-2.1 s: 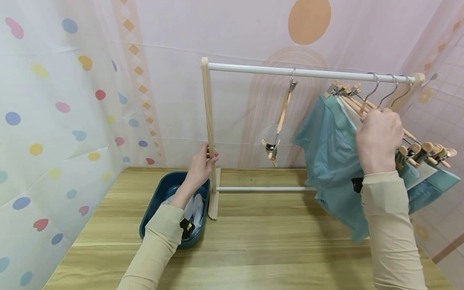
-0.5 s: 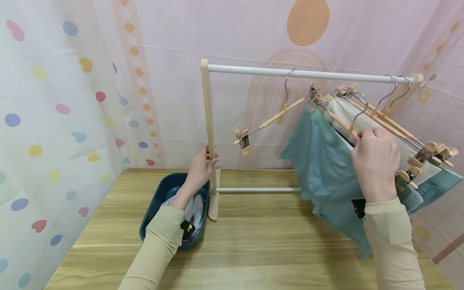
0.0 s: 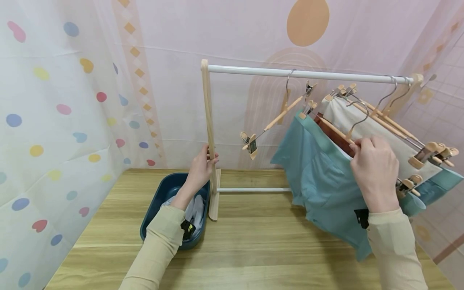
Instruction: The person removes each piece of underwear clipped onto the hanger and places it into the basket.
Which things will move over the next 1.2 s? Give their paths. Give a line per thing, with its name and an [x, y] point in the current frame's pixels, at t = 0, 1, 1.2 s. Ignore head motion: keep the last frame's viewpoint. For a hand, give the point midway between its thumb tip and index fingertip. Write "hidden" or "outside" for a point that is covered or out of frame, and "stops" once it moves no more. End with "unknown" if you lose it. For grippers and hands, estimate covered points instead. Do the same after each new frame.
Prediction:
light teal underwear: [326, 181] [316, 196] [314, 199]
wooden clip hanger: [348, 141] [326, 157] [322, 162]
left hand: [207, 153] [202, 145] [215, 147]
right hand: [344, 144] [323, 159] [319, 164]

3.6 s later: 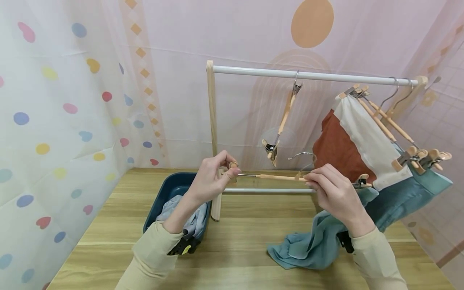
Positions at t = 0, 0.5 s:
left hand: [228, 169] [238, 162]

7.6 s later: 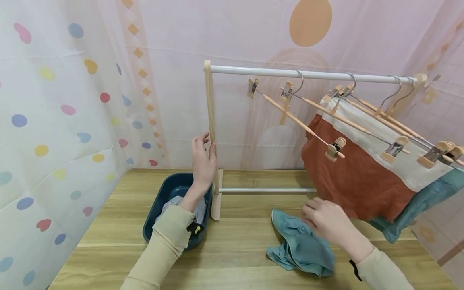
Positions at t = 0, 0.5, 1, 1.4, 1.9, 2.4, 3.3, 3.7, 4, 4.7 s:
light teal underwear: [300, 246] [300, 246] [292, 240] [293, 242] [294, 241] [290, 236] [273, 224] [267, 220] [258, 209] [213, 200]
left hand: [203, 138] [251, 187] [269, 224] [267, 221] [254, 210] [247, 199] [209, 178] [195, 169] [182, 159] [147, 137]
right hand: [291, 216] [289, 255] [293, 271] [296, 262] [303, 239] [303, 230] [303, 218] [300, 206] [287, 195] [243, 180]

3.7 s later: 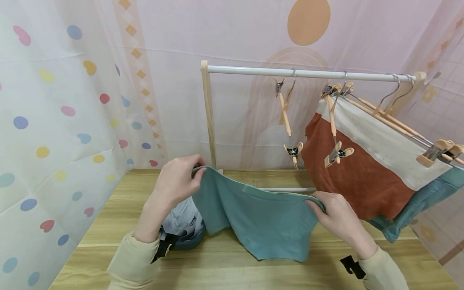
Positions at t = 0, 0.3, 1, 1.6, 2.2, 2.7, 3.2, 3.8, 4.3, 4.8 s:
light teal underwear: [257, 219] [245, 208] [204, 199] [185, 172] [181, 166] [179, 167] [179, 168] [179, 187] [178, 208] [180, 204]
left hand: [194, 169] [181, 159] [145, 137] [133, 124] [136, 133] [141, 140] [146, 147] [149, 172] [146, 204] [149, 219]
right hand: [299, 206] [286, 194] [241, 179] [200, 144] [178, 134] [183, 138] [184, 145] [184, 169] [183, 205] [184, 225]

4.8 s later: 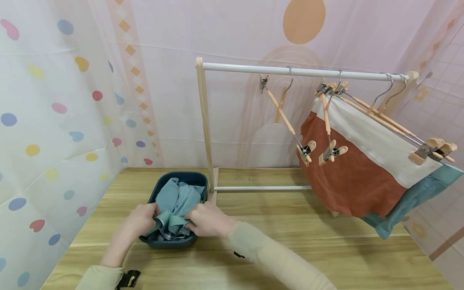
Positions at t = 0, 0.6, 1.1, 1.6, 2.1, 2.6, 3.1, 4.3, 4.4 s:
light teal underwear: [176, 203] [176, 203] [175, 205] [176, 206] [166, 196] stops
rust and white underwear: [359, 163] [359, 163] [359, 163] [359, 163] [359, 163] [359, 163] [359, 163] [359, 163] [343, 167]
left hand: [145, 218] [148, 222] [149, 228] [151, 225] [159, 201] [194, 146] [202, 134] [204, 138] [204, 138]
right hand: [180, 224] [180, 228] [179, 230] [179, 229] [206, 210] [284, 178] [352, 161] [364, 119] [365, 119]

